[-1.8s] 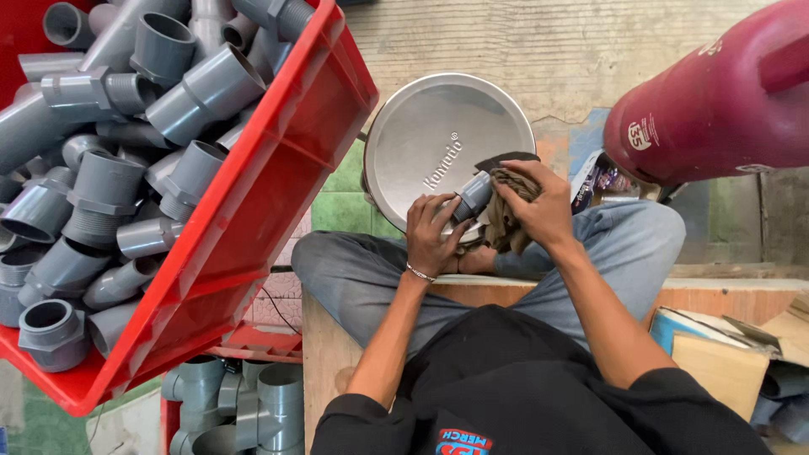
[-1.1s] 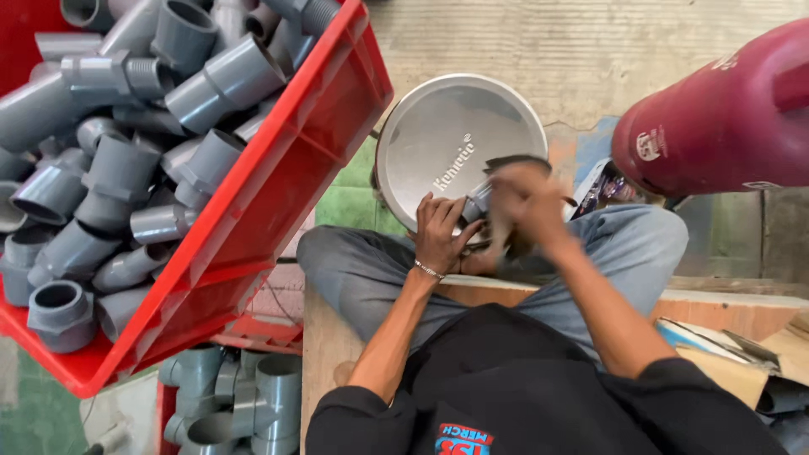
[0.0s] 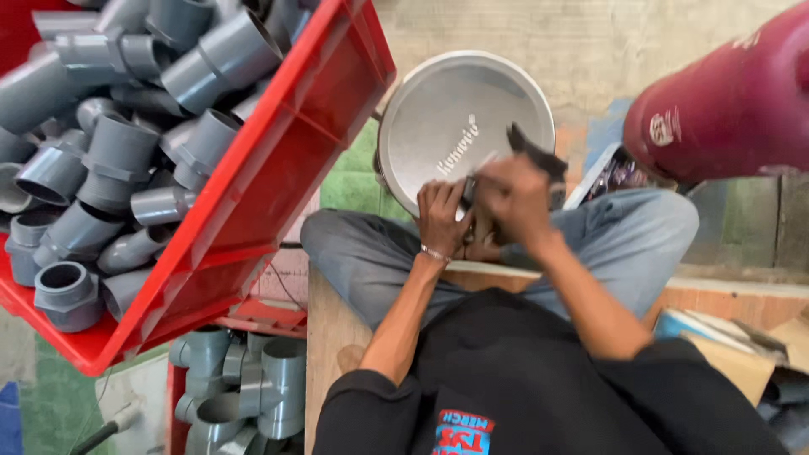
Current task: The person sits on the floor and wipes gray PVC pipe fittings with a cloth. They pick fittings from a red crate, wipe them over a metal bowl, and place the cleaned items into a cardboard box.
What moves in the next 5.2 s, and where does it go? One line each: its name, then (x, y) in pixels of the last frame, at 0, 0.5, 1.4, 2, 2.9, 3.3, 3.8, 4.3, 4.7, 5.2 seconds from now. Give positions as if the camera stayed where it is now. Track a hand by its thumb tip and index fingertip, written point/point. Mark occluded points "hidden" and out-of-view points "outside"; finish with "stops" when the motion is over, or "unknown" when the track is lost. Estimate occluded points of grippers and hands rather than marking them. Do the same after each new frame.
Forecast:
gray PVC pipe fitting: (469, 192) (484, 180) (473, 178) (435, 181) outside outside outside hidden hidden hidden
brown wiping cloth: (525, 177) (523, 179) (521, 158) (509, 139) stops
left hand: (475, 205)/(464, 179) (486, 205)/(466, 179) (471, 204)/(454, 178) (430, 198)/(419, 172) outside outside outside (513, 56)/(520, 1) (784, 303)/outside outside
right hand: (478, 179)/(475, 172) (519, 151)/(520, 137) (507, 120)/(512, 104) (450, 191)/(431, 169) outside outside outside unknown

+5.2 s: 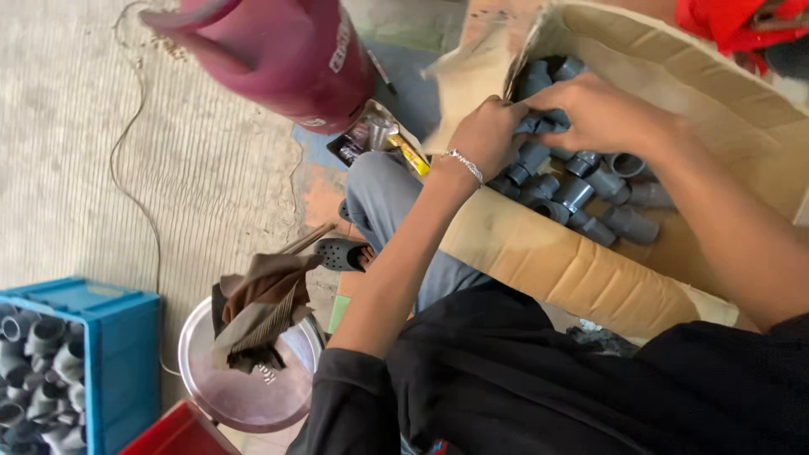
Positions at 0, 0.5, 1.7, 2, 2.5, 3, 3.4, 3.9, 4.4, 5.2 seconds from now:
brown wiping cloth: (262, 307) (262, 307) (262, 307) (262, 307) (258, 314) (273, 331) (278, 334) (272, 321) (275, 318) (270, 338)
gray threaded PVC fitting: hidden hidden (307, 297) (274, 392) (267, 392) (278, 392) (274, 392) (258, 391) (262, 392) (274, 372)
left hand: (524, 134)/(516, 126) (503, 167)/(500, 165) (329, 310)/(301, 291) (297, 388)/(268, 386) (278, 386)/(259, 400) (289, 378)/(258, 399) (281, 384)/(259, 398) (290, 372)/(253, 403) (292, 376)/(239, 397) (297, 375)/(262, 384)
right hand: (534, 143)/(517, 117) (528, 161)/(513, 147) (337, 290)/(292, 295) (279, 373)/(257, 393) (242, 358)/(216, 363) (257, 389)/(235, 413) (261, 385)/(247, 408) (224, 348)/(208, 338) (232, 334)/(232, 328) (255, 375)/(225, 404)

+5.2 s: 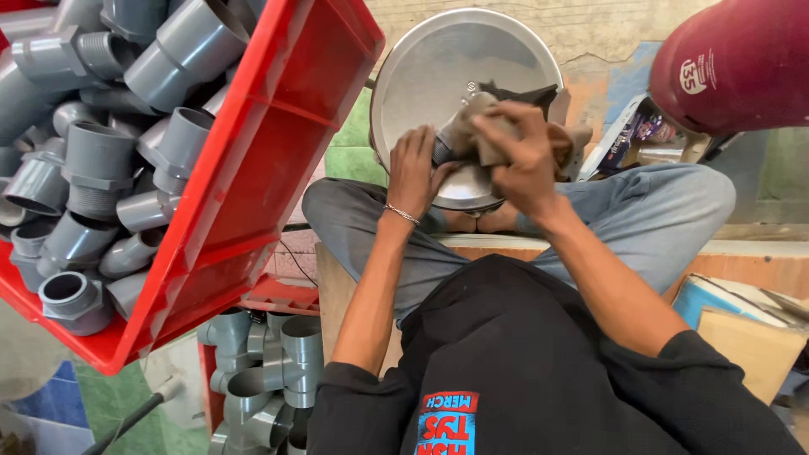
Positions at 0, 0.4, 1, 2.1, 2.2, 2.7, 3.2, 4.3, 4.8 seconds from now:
brown wiping cloth: (516, 133) (498, 137) (507, 124) (506, 139) (511, 127) (501, 149) (506, 140) (503, 132) (515, 132)
left hand: (454, 167)/(436, 129) (451, 168)/(435, 140) (457, 162)/(441, 138) (447, 165)/(445, 140) (449, 164)/(445, 140) (449, 168)/(447, 138) (458, 171)/(448, 148) (456, 167)/(448, 133) (459, 167)/(450, 137)
right hand: (499, 140)/(473, 119) (471, 141)/(446, 130) (461, 123)/(447, 107) (479, 165)/(459, 140) (465, 133)/(454, 117) (465, 113)/(470, 113) (464, 157)/(457, 137) (463, 111)/(463, 101) (455, 114)/(459, 109)

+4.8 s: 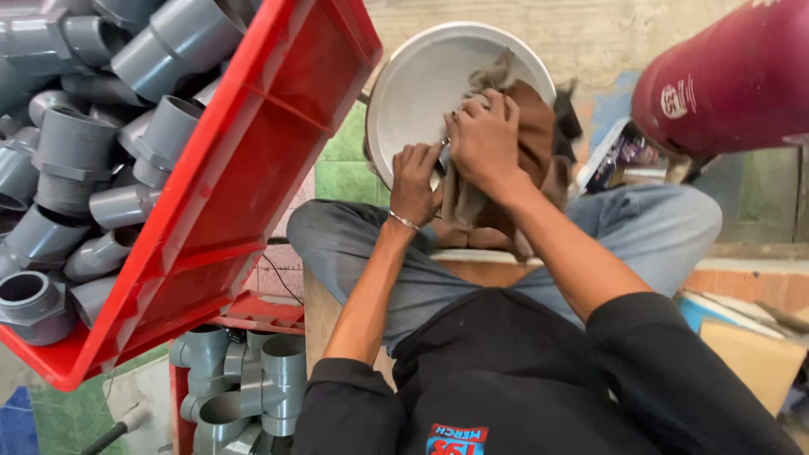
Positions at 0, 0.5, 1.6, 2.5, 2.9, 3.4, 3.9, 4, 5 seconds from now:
brown wiping cloth: (508, 145) (502, 142) (506, 154) (504, 163) (501, 150) (511, 147) (504, 163) (497, 181) (499, 156)
left hand: (452, 179)/(444, 149) (447, 180)/(443, 147) (454, 178)/(447, 146) (461, 184)/(458, 144) (457, 170)/(452, 142) (449, 169)/(445, 138) (449, 162)/(451, 131) (440, 149)/(440, 124) (446, 158)/(436, 126)
right hand: (450, 126)/(453, 121) (453, 125)/(456, 119) (466, 134)/(467, 125) (476, 179)/(474, 150) (471, 146)/(462, 128) (453, 112)/(460, 113) (455, 116)/(457, 106) (476, 135)/(478, 101) (474, 113)/(468, 94)

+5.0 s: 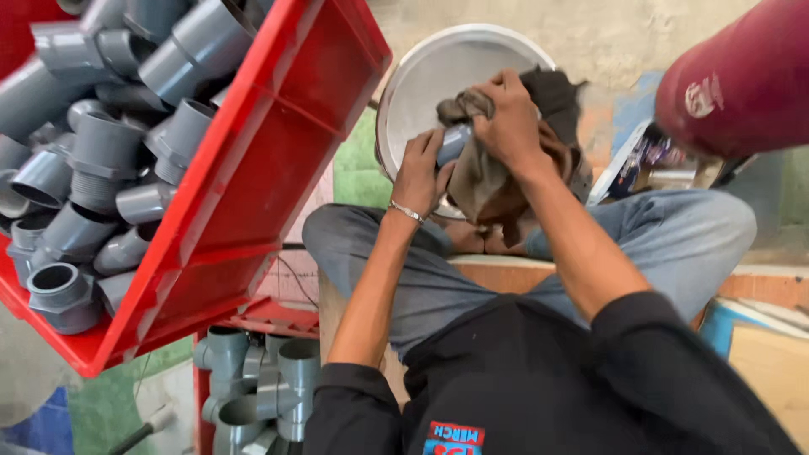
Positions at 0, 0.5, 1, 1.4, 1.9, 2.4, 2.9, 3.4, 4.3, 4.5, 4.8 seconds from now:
brown wiping cloth: (508, 158) (508, 165) (499, 191) (498, 187) (505, 154) (493, 179) (499, 164) (498, 164) (485, 180) (502, 165) (492, 171)
gray threaded PVC fitting: (453, 143) (454, 149) (461, 138) (467, 129) (459, 143) (459, 140) (460, 144) (461, 148) (459, 154) (458, 155) hidden
left hand: (455, 162)/(444, 130) (457, 165)/(446, 130) (461, 161)/(444, 125) (466, 157)/(451, 125) (457, 154)/(461, 116) (461, 157)/(455, 118) (460, 156)/(459, 123) (456, 153)/(465, 130) (450, 163)/(453, 127) (457, 167)/(459, 135) (456, 165)/(459, 134)
right hand: (482, 116)/(475, 98) (482, 127)/(471, 107) (502, 177)/(498, 163) (502, 139)/(509, 125) (472, 96)/(484, 99) (492, 134)/(502, 120) (481, 111)/(496, 101) (481, 111)/(496, 109) (491, 139)/(505, 139) (474, 113)/(497, 109) (484, 132)/(506, 133)

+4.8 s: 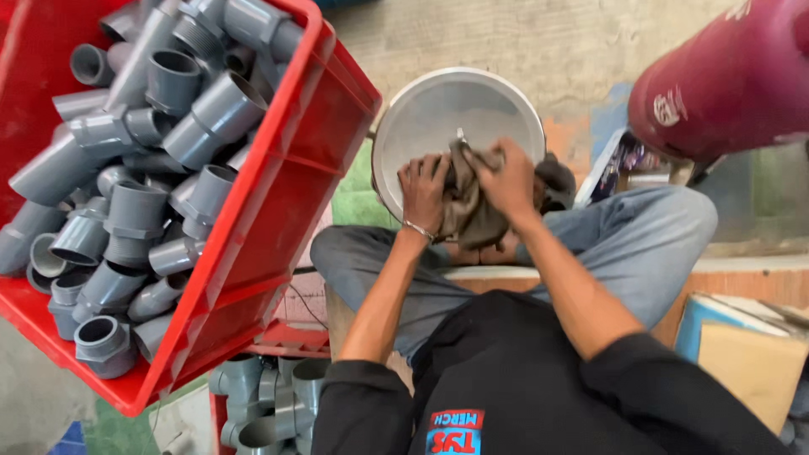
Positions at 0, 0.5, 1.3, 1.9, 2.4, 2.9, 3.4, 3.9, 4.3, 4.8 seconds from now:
brown wiping cloth: (480, 196) (477, 196) (482, 192) (478, 193) (482, 190) (487, 192) (490, 204) (481, 201) (496, 226) (508, 169)
gray threaded PVC fitting: hidden hidden hidden hidden hidden (440, 180) (447, 187) (439, 163) (450, 185) (449, 174)
left hand: (448, 189)/(447, 161) (447, 194)/(445, 158) (448, 187)/(447, 165) (445, 190)/(438, 167) (453, 187)/(448, 157) (447, 192)/(437, 164) (443, 198)/(448, 162) (436, 191)/(448, 163) (426, 184)/(414, 156) (455, 198)/(431, 167)
right hand: (470, 162)/(490, 161) (476, 171)/(489, 161) (463, 144)/(482, 142) (459, 156)/(483, 156) (470, 153)/(481, 146) (462, 147)/(474, 140) (462, 159)/(483, 154) (472, 174)/(481, 160) (486, 204)/(500, 189) (510, 150)/(519, 140)

